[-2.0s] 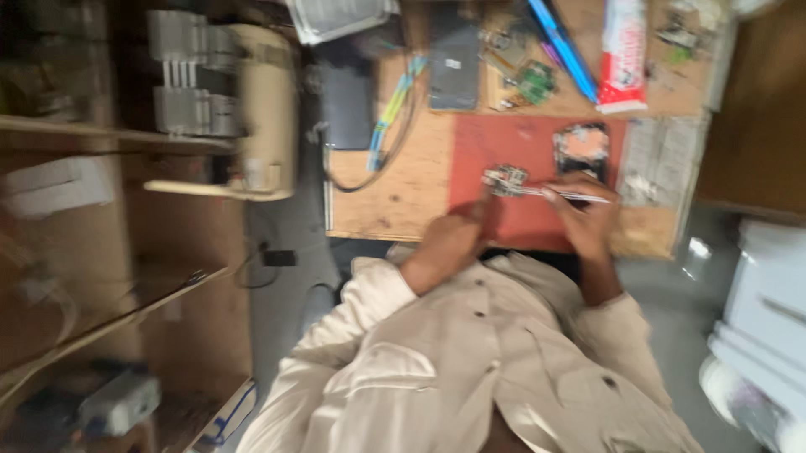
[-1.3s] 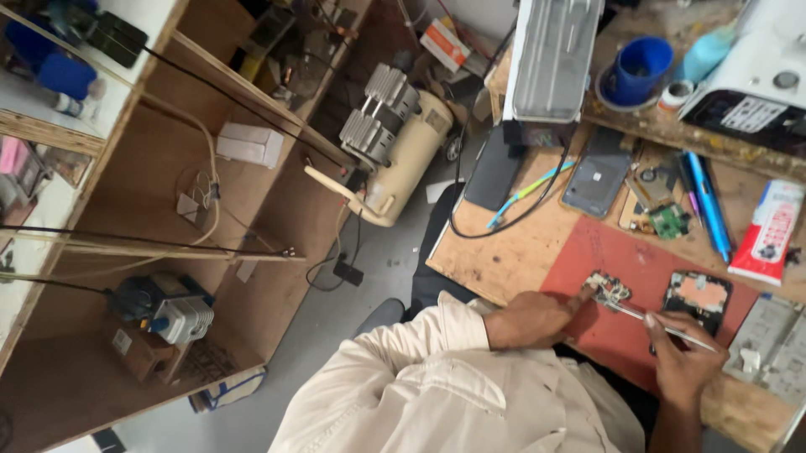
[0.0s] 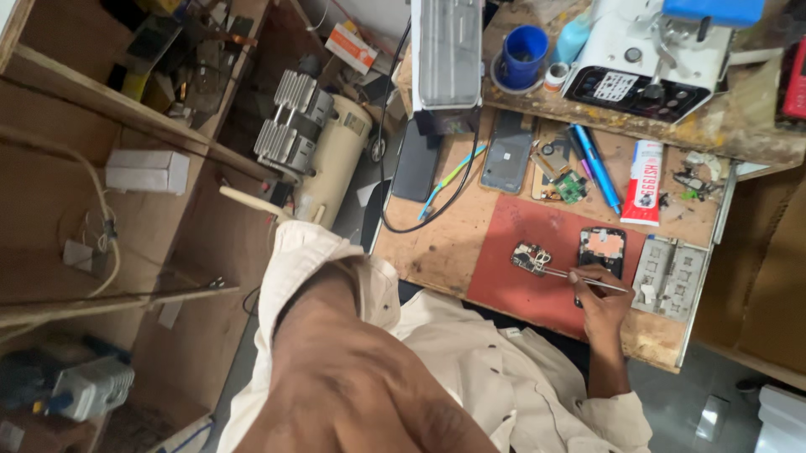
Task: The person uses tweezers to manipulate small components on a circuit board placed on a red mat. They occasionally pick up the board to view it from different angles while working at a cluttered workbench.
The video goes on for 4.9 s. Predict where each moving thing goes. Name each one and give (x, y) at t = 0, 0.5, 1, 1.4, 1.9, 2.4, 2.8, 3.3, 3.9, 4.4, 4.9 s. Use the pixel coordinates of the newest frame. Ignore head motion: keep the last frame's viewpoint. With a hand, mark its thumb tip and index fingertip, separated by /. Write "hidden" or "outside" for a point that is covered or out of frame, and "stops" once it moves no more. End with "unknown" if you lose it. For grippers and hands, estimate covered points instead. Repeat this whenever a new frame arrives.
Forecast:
metal tweezers: (586, 279) (585, 273) (585, 272) (584, 269) (573, 261) (589, 269) (575, 259) (583, 262) (590, 258) (589, 261) (592, 266)
left hand: outside (301, 328)/(476, 291) (363, 263)/(501, 220) (304, 379)/(547, 425) (294, 306)/(523, 301) (284, 256)/(498, 253) (206, 335)/(309, 421) (186, 289)/(175, 328) (338, 221)/(385, 171) (428, 188)/(421, 155) (432, 209)/(435, 192)
right hand: (572, 275)/(574, 271) (569, 269)/(569, 265) (570, 268)/(570, 264) (570, 265)/(571, 261) (565, 264)/(567, 260) (576, 269)/(576, 259) (564, 258)/(566, 255) (572, 259)/(572, 256) (576, 255)/(577, 251) (578, 260)/(578, 256) (579, 263)/(579, 258)

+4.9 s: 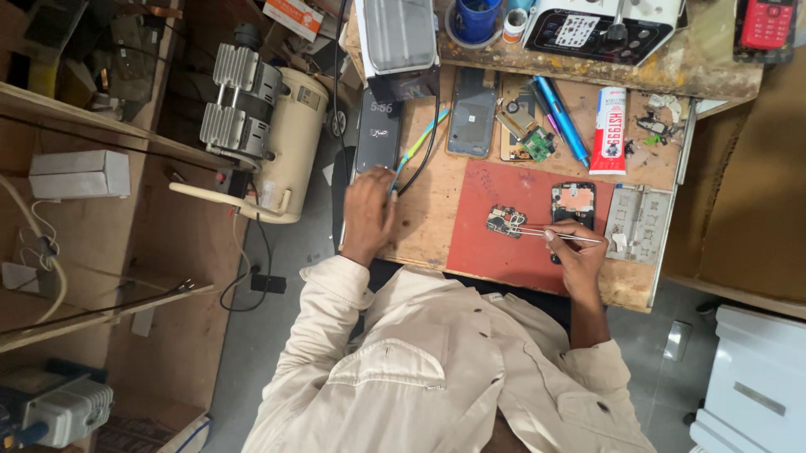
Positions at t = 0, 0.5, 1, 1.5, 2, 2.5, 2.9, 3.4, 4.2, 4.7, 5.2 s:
left hand: (393, 194)/(394, 176) (488, 236)/(492, 193) (491, 235)/(495, 200) (489, 239)/(503, 201) (458, 390)/(535, 378) (502, 248)/(513, 194) (490, 242)/(499, 205) stops

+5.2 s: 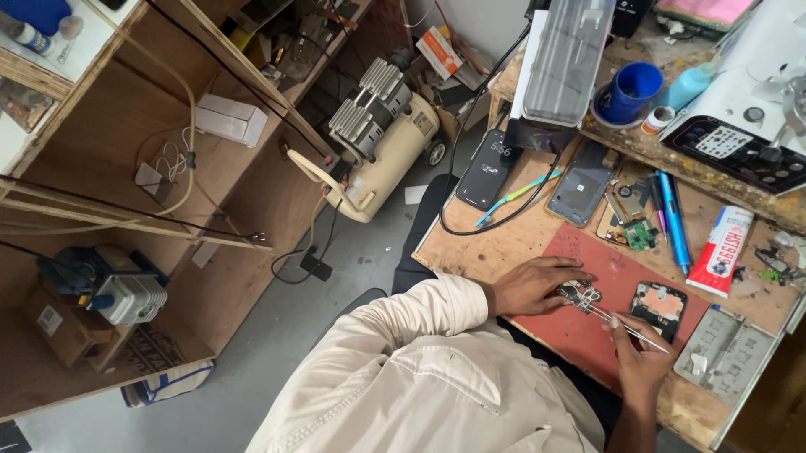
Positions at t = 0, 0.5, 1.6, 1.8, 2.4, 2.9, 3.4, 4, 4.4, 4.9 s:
left hand: (566, 304)/(592, 279) (577, 287)/(598, 256) (561, 295)/(591, 261) (563, 294)/(586, 261) (567, 296)/(587, 267) (573, 292)/(589, 264) (572, 291)/(587, 264) (566, 290)/(583, 271) (564, 293)/(591, 269) (562, 284)/(592, 262)

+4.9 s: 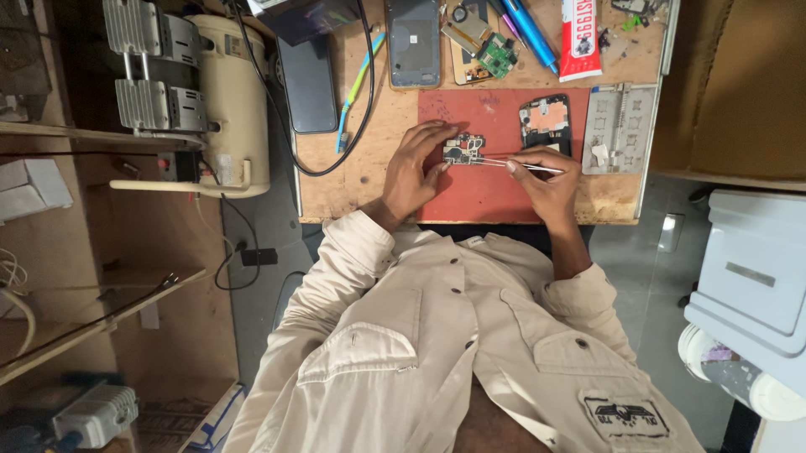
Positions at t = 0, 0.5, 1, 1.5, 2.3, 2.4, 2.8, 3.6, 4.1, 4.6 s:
metal tweezers: (519, 165) (543, 158) (522, 171) stops
left hand: (441, 168)/(453, 130) (453, 176)/(452, 139) (462, 181)/(453, 121) stops
right hand: (510, 166)/(511, 159) (539, 156)/(538, 152) (512, 170)/(517, 164) (513, 171)/(517, 166) (513, 173)/(515, 166) stops

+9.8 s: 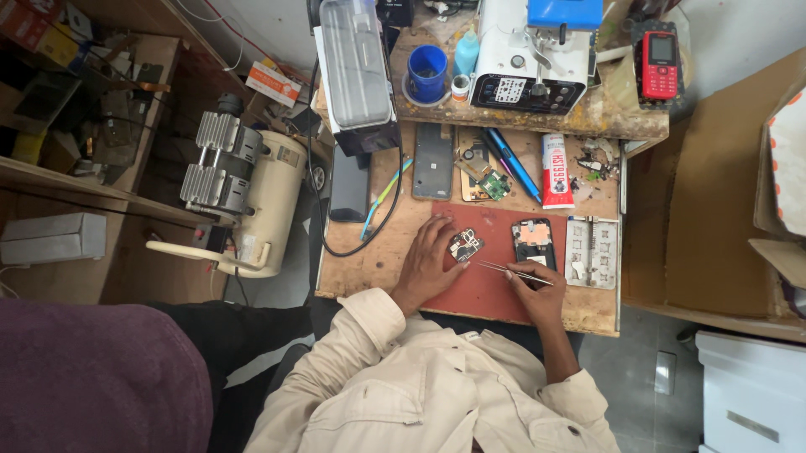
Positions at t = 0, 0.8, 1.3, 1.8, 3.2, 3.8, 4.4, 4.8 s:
small circuit board: (465, 245) (466, 248) (464, 247) (471, 245) (470, 222) (471, 250) stops
metal tweezers: (515, 273) (516, 273) (517, 271) (519, 271) (541, 271) (522, 284) (505, 288) (496, 291)
left hand: (464, 265)/(456, 228) (460, 267)/(463, 233) (455, 263)/(465, 234) (454, 251)/(471, 233) (472, 248)/(460, 206) (466, 273)/(463, 228) (464, 268)/(465, 235) (464, 267)/(461, 237)
right hand: (509, 274)/(511, 265) (510, 273)/(511, 266) (511, 273)/(512, 265) (513, 272)/(515, 266) (541, 273)/(543, 271) (513, 275)/(520, 270) (497, 282)/(501, 277) (487, 283)/(492, 279)

